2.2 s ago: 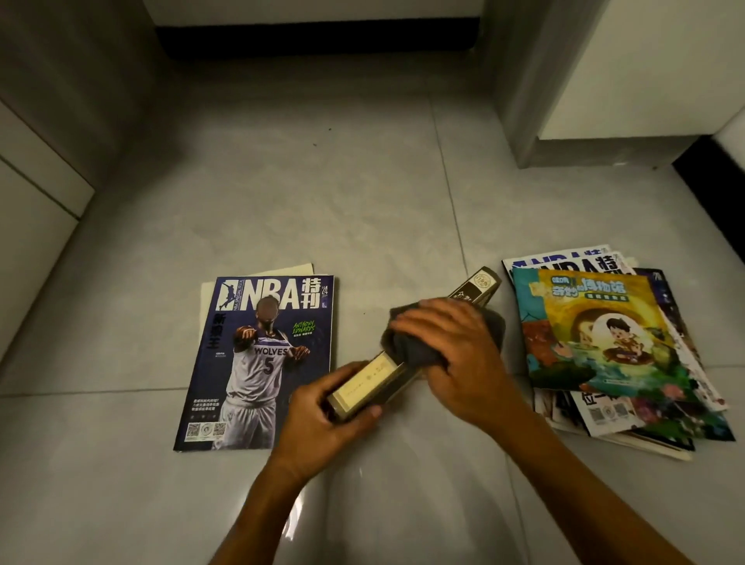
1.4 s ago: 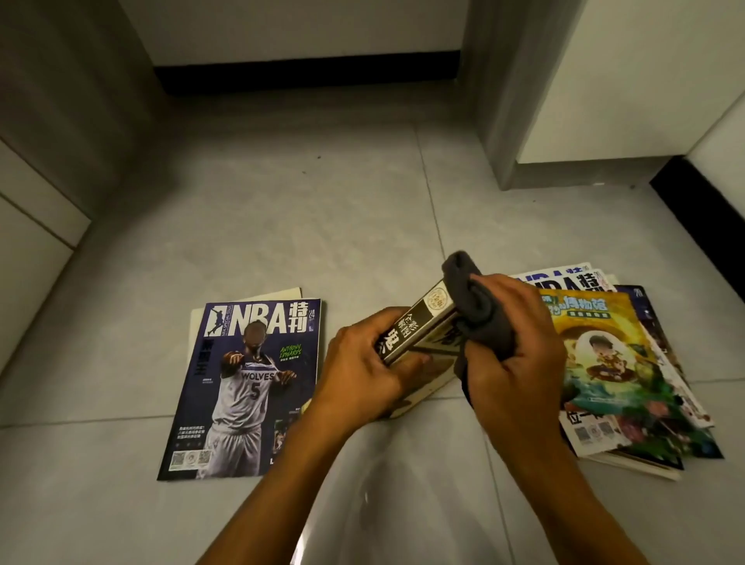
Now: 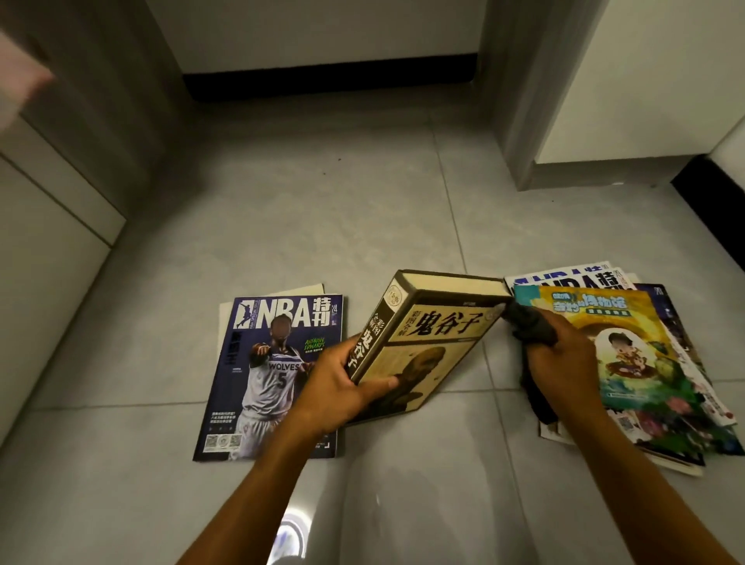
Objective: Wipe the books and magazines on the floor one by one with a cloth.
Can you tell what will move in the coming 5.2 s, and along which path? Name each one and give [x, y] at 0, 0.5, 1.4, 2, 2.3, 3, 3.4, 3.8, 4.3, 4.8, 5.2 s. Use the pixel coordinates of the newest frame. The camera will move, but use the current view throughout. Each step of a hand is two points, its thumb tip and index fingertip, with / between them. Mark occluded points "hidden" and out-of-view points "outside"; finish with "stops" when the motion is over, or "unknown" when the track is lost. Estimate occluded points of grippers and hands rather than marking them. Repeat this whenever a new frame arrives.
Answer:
dark gray cloth: [532, 344] [516, 406] [544, 340] [488, 269] [449, 285] [532, 319] [532, 427] [573, 427] [476, 345] [495, 417] [487, 476]
thick yellow hardcover book: [419, 344] [451, 335] [445, 315] [437, 312] [419, 315] [457, 315] [467, 366] [482, 322] [470, 362] [417, 349] [448, 350]
left hand: [400, 380]/[390, 343] [394, 319]/[389, 297] [428, 333]/[420, 303] [430, 317]/[424, 287] [414, 320]/[404, 290] [436, 339]/[433, 298] [444, 386]/[467, 342] [430, 351]/[403, 294] [447, 404]/[424, 332] [408, 393]/[381, 333] [444, 387]/[415, 333]
right hand: [532, 336]/[527, 311] [504, 390]/[518, 338] [544, 322]/[566, 277] [496, 290]/[497, 253] [473, 299]/[465, 262] [536, 300]/[541, 280] [527, 352]/[496, 364] [558, 365]/[537, 343] [428, 315]/[439, 268] [443, 412]/[448, 367] [483, 401]/[462, 395]

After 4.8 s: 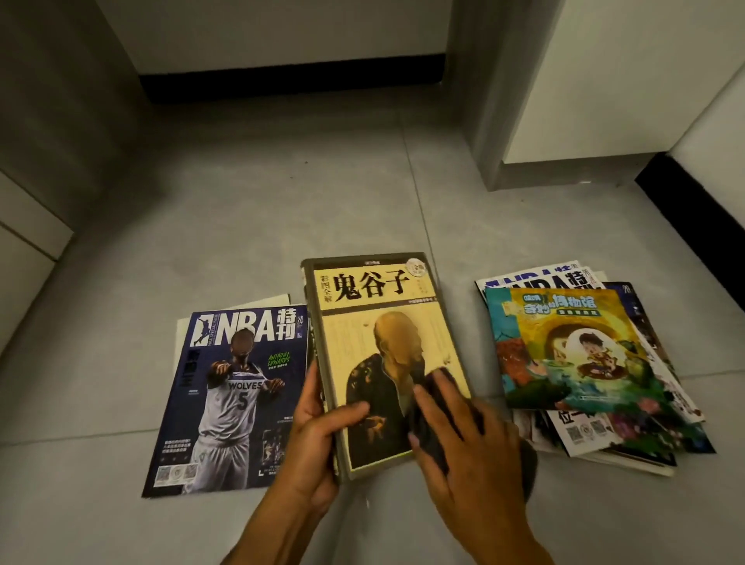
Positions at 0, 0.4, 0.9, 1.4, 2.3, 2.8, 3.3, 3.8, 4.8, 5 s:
dark gray cloth: [466, 433] [458, 499] [605, 449] [453, 501] [464, 433] [415, 469] [397, 420] [435, 333] [349, 375] [403, 329]
thick yellow hardcover book: [387, 361] [419, 361] [594, 339] [602, 360] stops
purple NBA magazine: [231, 398] [231, 398] [231, 398] [239, 397] [383, 389] [405, 405] [407, 404] stops
left hand: [372, 413]/[344, 347] [410, 405]/[380, 346] [353, 375]/[367, 368] [240, 417]/[185, 410] [328, 412]/[331, 397] [356, 430]/[349, 419] stops
right hand: [411, 432]/[417, 381] [452, 417]/[432, 410] [622, 391]/[611, 389] [443, 437]/[439, 440] [442, 386]/[452, 366] [385, 490]/[377, 445] [401, 430]/[389, 389] [421, 345]/[428, 321] [345, 406]/[338, 372] [397, 339]/[401, 311]

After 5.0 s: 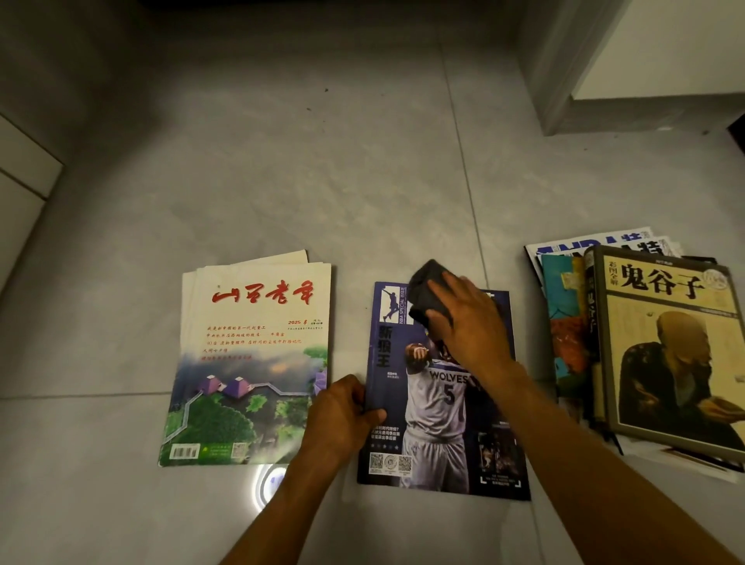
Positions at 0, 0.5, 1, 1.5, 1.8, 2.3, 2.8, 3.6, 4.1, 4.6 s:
dark gray cloth: [436, 297] [401, 308] [399, 392] [368, 459] [491, 445] [430, 311] [459, 415] [478, 349] [469, 309] [436, 466]
left hand: [383, 412]/[372, 398] [383, 411]/[368, 398] [362, 363]/[368, 390] [367, 358]/[367, 385] [379, 410]/[369, 402] [379, 412]/[371, 399] [380, 412]/[370, 399] [379, 415]/[367, 404] [381, 414]/[366, 403] [405, 432]/[403, 398]
right hand: [429, 309]/[434, 276] [388, 332]/[387, 295] [391, 428]/[388, 385] [376, 499]/[367, 444] [477, 460]/[475, 421] [438, 323]/[436, 290] [451, 438]/[447, 402] [461, 363]/[465, 332] [462, 330]/[466, 297] [435, 506]/[416, 451]

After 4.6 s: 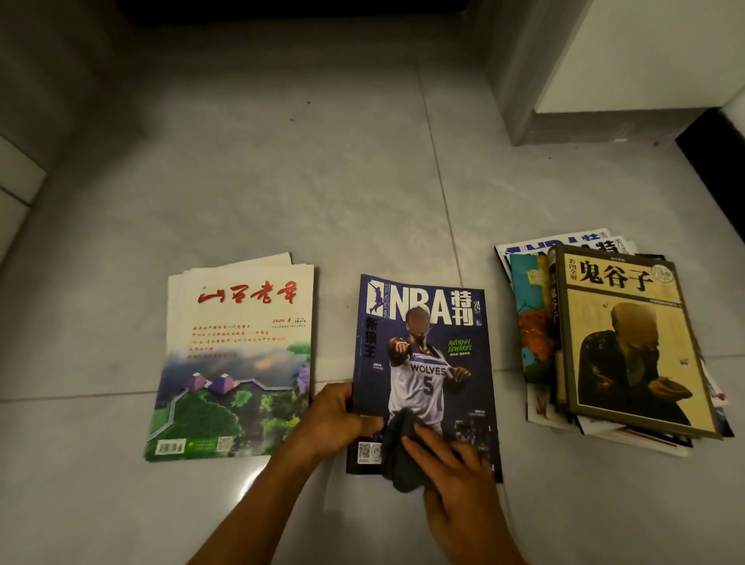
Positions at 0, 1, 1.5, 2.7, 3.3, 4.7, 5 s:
dark gray cloth: [413, 451] [416, 332] [440, 325] [390, 268] [410, 280] [486, 404] [516, 374]
purple NBA magazine: [424, 375] [492, 347] [455, 386] [418, 358] [430, 349] [390, 317] [466, 287]
left hand: [384, 420]/[382, 388] [404, 339]/[416, 351] [405, 343]/[415, 362] [380, 331]/[382, 339] [379, 334]/[382, 336] [327, 285]/[330, 304] [379, 366]/[412, 281]
right hand: [413, 489]/[394, 437] [417, 332]/[413, 293] [428, 348]/[435, 302] [387, 302]/[382, 208] [439, 299]/[438, 217] [466, 325]/[446, 317] [470, 309]/[459, 296]

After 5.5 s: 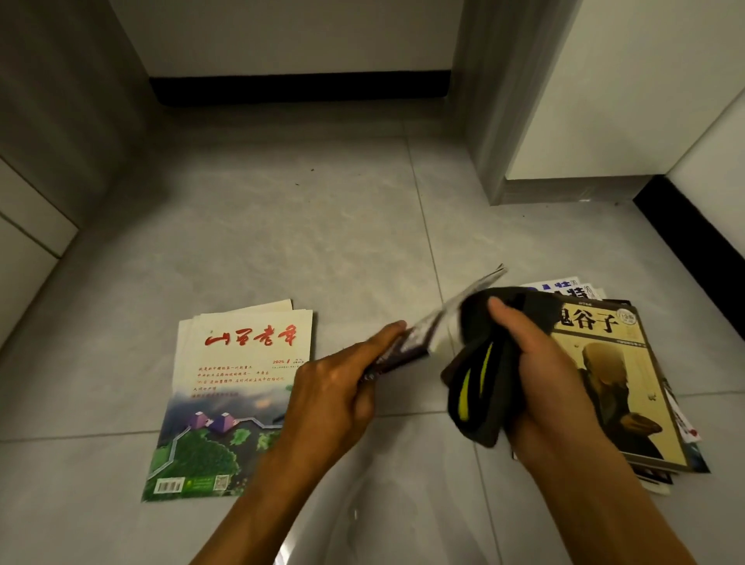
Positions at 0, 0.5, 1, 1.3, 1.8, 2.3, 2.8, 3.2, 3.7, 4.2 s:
dark gray cloth: [491, 361] [522, 303] [523, 480] [596, 479] [493, 491] [408, 500] [424, 483] [436, 414] [372, 411] [346, 353]
purple NBA magazine: [431, 328] [419, 368] [413, 400] [518, 328] [548, 342] [586, 361] stops
white and green magazine with red title: [235, 403] [235, 403] [235, 403] [235, 403] [235, 403] [242, 404] [323, 363] [403, 408] [403, 405] [401, 400]
left hand: [381, 363]/[400, 314] [382, 356]/[387, 349] [402, 436]/[450, 394] [414, 366]/[416, 318] unknown
right hand: [484, 317]/[495, 303] [509, 319]/[515, 286] [488, 401]/[475, 405] [593, 392]/[575, 370] unknown

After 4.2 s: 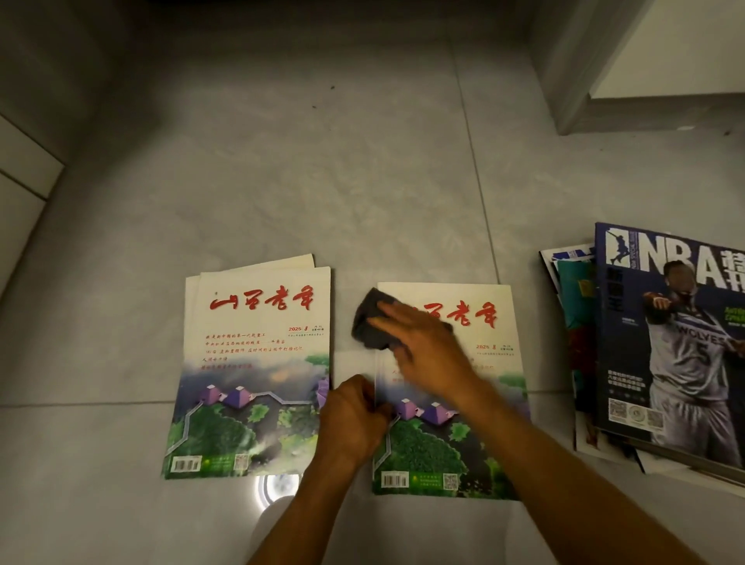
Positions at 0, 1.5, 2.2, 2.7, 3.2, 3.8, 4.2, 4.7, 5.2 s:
dark gray cloth: [378, 322] [413, 469] [389, 340] [495, 469] [464, 345] [485, 408] [631, 313] [628, 335] [603, 356]
white and green magazine with red title: [449, 387] [456, 391] [458, 390] [458, 391] [530, 399] [592, 504] outside [536, 486] [652, 445]
left hand: [391, 400]/[386, 391] [399, 410]/[387, 397] [394, 407]/[387, 395] [397, 408]/[386, 387] [446, 384]/[454, 347] [464, 379]/[492, 395] [441, 374]/[456, 385] [413, 361]/[410, 362] [491, 434]/[473, 357]
right hand: [401, 335]/[386, 302] [411, 548]/[390, 482] [410, 363]/[398, 319] [470, 511]/[467, 451] [454, 369]/[453, 320] [451, 380]/[453, 349] [562, 322]/[570, 293] [623, 299]/[619, 288] [590, 416]/[528, 357]

